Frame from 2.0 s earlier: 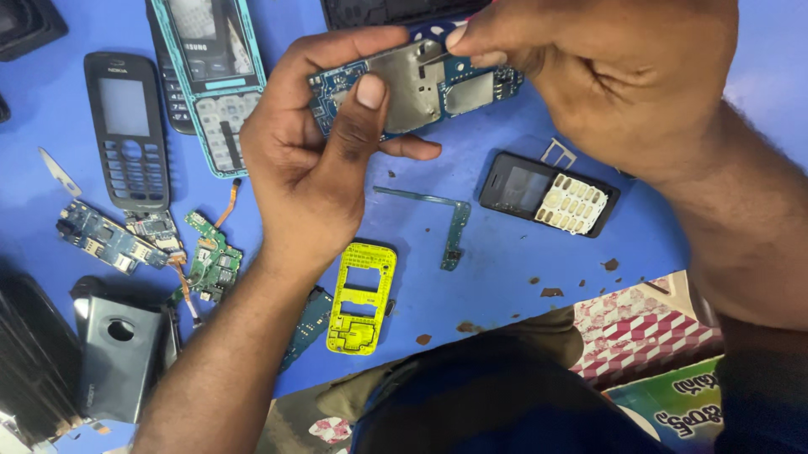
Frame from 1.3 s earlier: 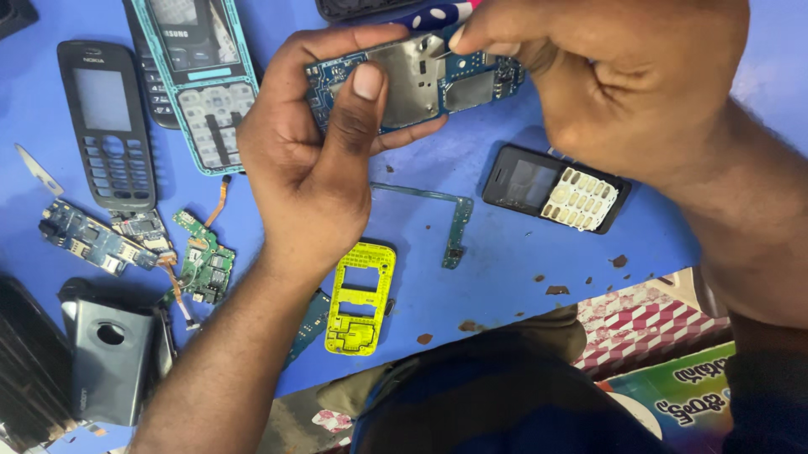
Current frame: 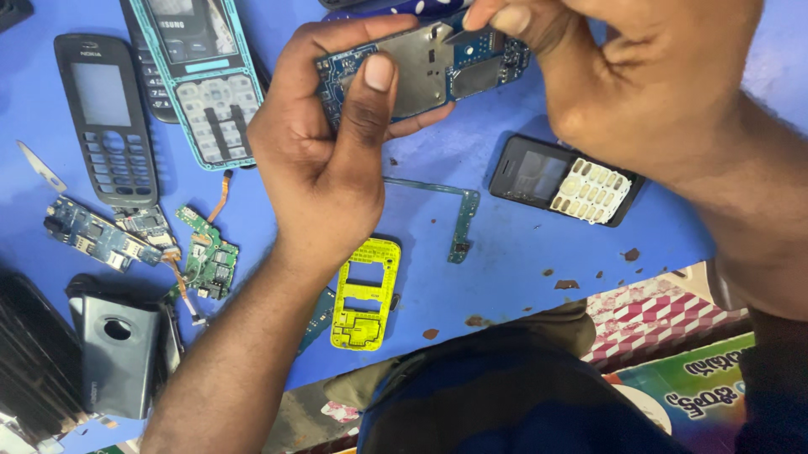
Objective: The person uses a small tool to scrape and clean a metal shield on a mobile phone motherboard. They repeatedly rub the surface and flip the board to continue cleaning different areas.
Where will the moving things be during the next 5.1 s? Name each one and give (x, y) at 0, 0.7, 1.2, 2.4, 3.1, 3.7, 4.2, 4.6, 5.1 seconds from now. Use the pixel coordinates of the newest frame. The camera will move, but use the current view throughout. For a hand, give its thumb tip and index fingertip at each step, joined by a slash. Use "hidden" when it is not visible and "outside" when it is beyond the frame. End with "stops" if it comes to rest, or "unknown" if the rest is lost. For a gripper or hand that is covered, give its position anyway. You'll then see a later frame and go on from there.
blue phone motherboard with metal shields: (423, 68) (423, 70) (424, 75) (414, 84) (409, 82) (408, 76) (414, 76) (414, 75) (429, 42)
small metal scraper blade: (458, 35) (456, 48) (461, 41) (428, 91) (429, 99) (412, 109) (402, 108) (420, 47) (444, 19)
left hand: (378, 67)/(393, 44) (377, 67)/(391, 45) (379, 70)/(391, 40) (373, 74)/(390, 44) (363, 69)/(384, 36) (365, 70)/(386, 35) (363, 71)/(392, 44) (341, 71)/(394, 45) (385, 93)/(398, 18)
right hand: (496, 11)/(481, 42) (517, 20)/(485, 46) outside/(491, 25) (526, 43)/(471, 68) (499, 63)/(459, 77) (489, 63)/(445, 82) (488, 65)/(438, 81) (471, 68)/(430, 72) (464, 41)/(460, 36)

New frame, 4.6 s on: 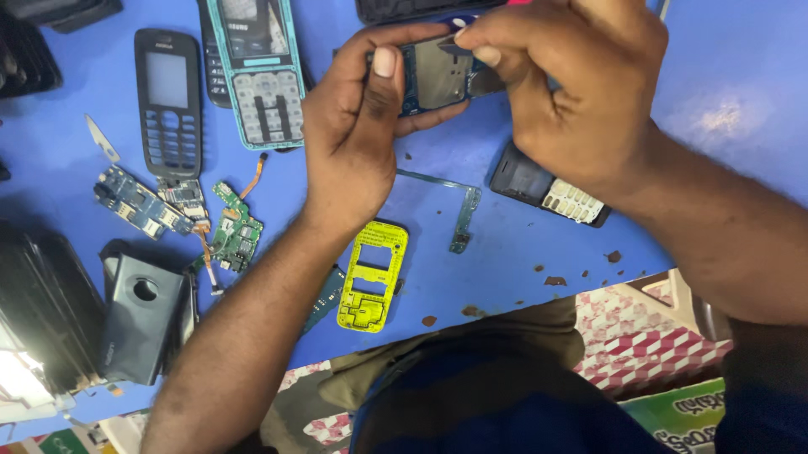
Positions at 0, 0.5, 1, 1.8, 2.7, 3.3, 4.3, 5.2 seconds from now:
blue phone motherboard with metal shields: (444, 69) (461, 42) (470, 34) (480, 38) (470, 50) (467, 54) (471, 38) (467, 29)
small metal scraper blade: (452, 47) (475, 23) (458, 48) (462, 38) (439, 59) (437, 59) (445, 64) (472, 22)
left hand: (388, 59)/(429, 46) (422, 79)/(437, 22) (442, 88)/(442, 42) (440, 93)/(442, 50) (439, 92)/(447, 47) (438, 92)/(445, 48) (404, 66)/(436, 32) (406, 62)/(436, 25)
right hand: (491, 68)/(460, 65) (488, 43)/(488, 36) (492, 37)/(480, 25) (479, 50)/(463, 44) (456, 50)/(454, 50) (454, 55)/(449, 52) (466, 64)/(453, 64) (483, 36)/(476, 37)

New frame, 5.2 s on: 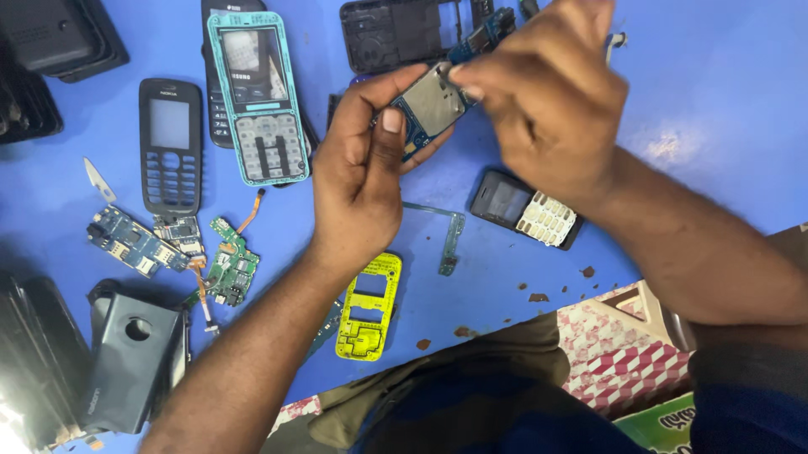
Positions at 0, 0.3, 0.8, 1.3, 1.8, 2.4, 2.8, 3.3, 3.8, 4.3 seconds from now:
blue phone motherboard with metal shields: (444, 87) (443, 94) (434, 91) (430, 84) (433, 75) (433, 70) (436, 62) (439, 54) (444, 54) (452, 58)
small metal scraper blade: (449, 82) (428, 113) (422, 130) (449, 91) (445, 91) (448, 81) (449, 81) (445, 88) (432, 103) (441, 95)
left hand: (394, 114)/(417, 84) (393, 117)/(418, 82) (384, 113)/(405, 77) (374, 109)/(396, 73) (379, 107)/(394, 73) (383, 105)/(392, 59) (390, 106)/(397, 46) (401, 105)/(399, 35) (413, 112)/(408, 35) (421, 120)/(418, 46)
right hand: (458, 93)/(454, 94) (456, 101)/(447, 99) (463, 113)/(447, 119) (463, 94)/(459, 93) (463, 85)/(463, 84) (461, 87)/(462, 86) (464, 85)/(460, 87) (467, 77)/(468, 81) (461, 90)/(461, 86) (459, 87)/(465, 82)

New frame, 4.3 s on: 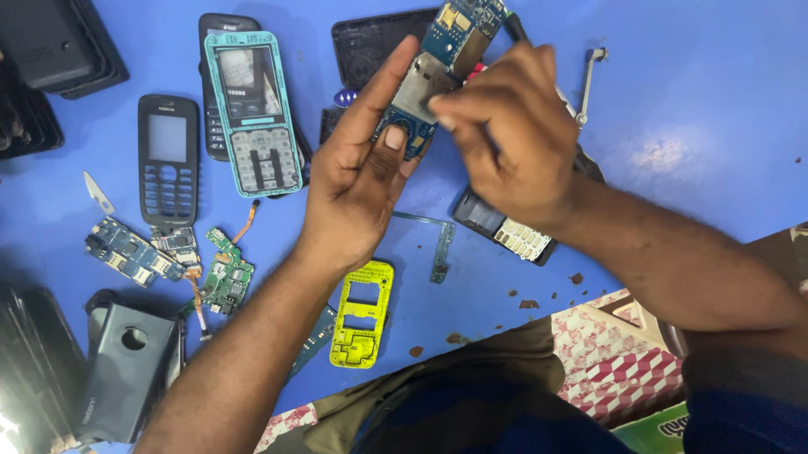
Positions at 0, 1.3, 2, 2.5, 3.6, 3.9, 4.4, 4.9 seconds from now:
blue phone motherboard with metal shields: (437, 72) (441, 83) (419, 72) (413, 68) (412, 69) (408, 72) (402, 80) (388, 78)
small metal scraper blade: (427, 107) (418, 120) (427, 108) (433, 95) (432, 90) (457, 83) (471, 79) (461, 84)
left hand: (408, 132)/(404, 62) (403, 131)/(405, 74) (385, 117)/(381, 56) (377, 114)/(373, 53) (376, 113)/(374, 55) (369, 112)/(372, 59) (368, 105)/(362, 61) (390, 115)/(359, 54)
right hand: (445, 99)/(449, 94) (441, 107)/(441, 104) (446, 107)/(441, 106) (453, 103)/(445, 102) (442, 96)/(444, 97) (472, 87)/(471, 79) (489, 71)/(489, 65) (482, 85)/(477, 66)

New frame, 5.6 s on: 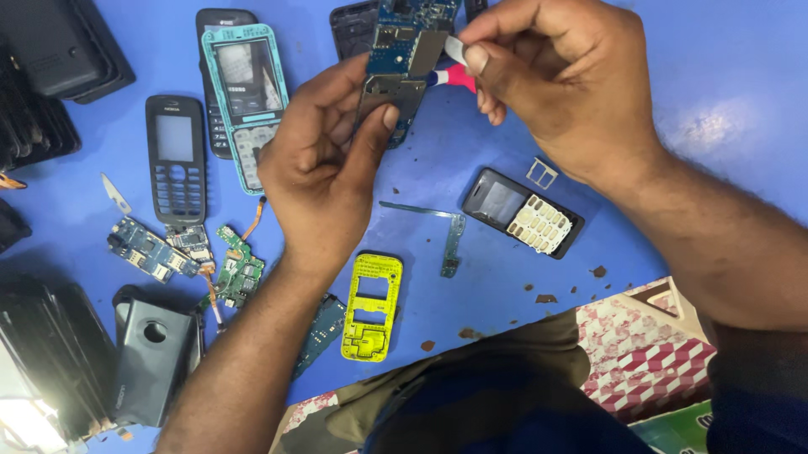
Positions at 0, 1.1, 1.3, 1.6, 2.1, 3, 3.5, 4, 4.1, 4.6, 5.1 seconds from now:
blue phone motherboard with metal shields: (403, 66) (376, 56) (377, 63) (382, 71) (378, 79) (381, 88) stops
small metal scraper blade: (456, 49) (461, 60) (457, 52) (464, 56) (446, 79) (433, 84) (421, 85) (422, 87) (422, 91) stops
left hand: (388, 113)/(362, 69) (369, 99)/(344, 60) (369, 98)/(340, 51) (363, 97)/(364, 44) (355, 103)/(394, 65) (396, 121)/(379, 121) (398, 128)/(381, 121) (398, 126)/(379, 124) (398, 124)/(378, 126) (396, 126)/(371, 130) (398, 122)/(373, 115)
right hand: (475, 52)/(472, 42) (481, 55)/(472, 46) (479, 45)/(471, 38) (487, 44)/(488, 49) (475, 74)/(473, 67) (461, 79)/(460, 74) (442, 83)/(438, 74) (445, 84)/(438, 79) (447, 86)/(439, 80) (442, 90)/(438, 79) (441, 92)/(433, 88)

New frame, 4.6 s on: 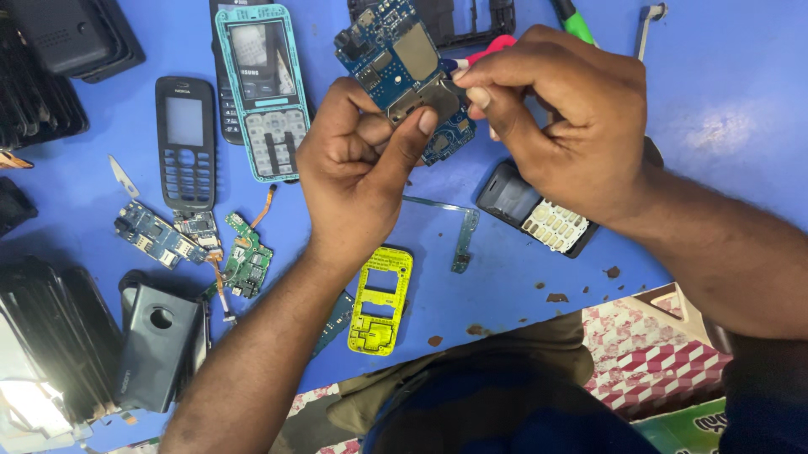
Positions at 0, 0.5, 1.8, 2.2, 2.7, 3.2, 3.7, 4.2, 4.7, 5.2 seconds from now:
blue phone motherboard with metal shields: (407, 79) (409, 78) (412, 90) (434, 102) (422, 82) (423, 83) (419, 81) stops
small metal scraper blade: (453, 83) (451, 87) (443, 101) (460, 88) (470, 65) (462, 78) (459, 77) (460, 72) (451, 86) (452, 75)
left hand: (423, 120)/(397, 124) (425, 116)/(400, 107) (447, 139)/(413, 79) (463, 150)/(433, 73) (432, 131)/(414, 18) (435, 126)/(417, 37) (433, 123)/(410, 31) (438, 120)/(411, 22) (437, 117)/(412, 25) (432, 119)/(406, 30)
right hand: (477, 85)/(474, 73) (475, 86)/(470, 82) (463, 80)/(456, 64) (473, 83)/(470, 69) (486, 71)/(481, 57) (488, 70)/(484, 59) (486, 67)/(480, 57) (483, 64)/(480, 54) (484, 84)/(473, 78) (473, 83)/(469, 78)

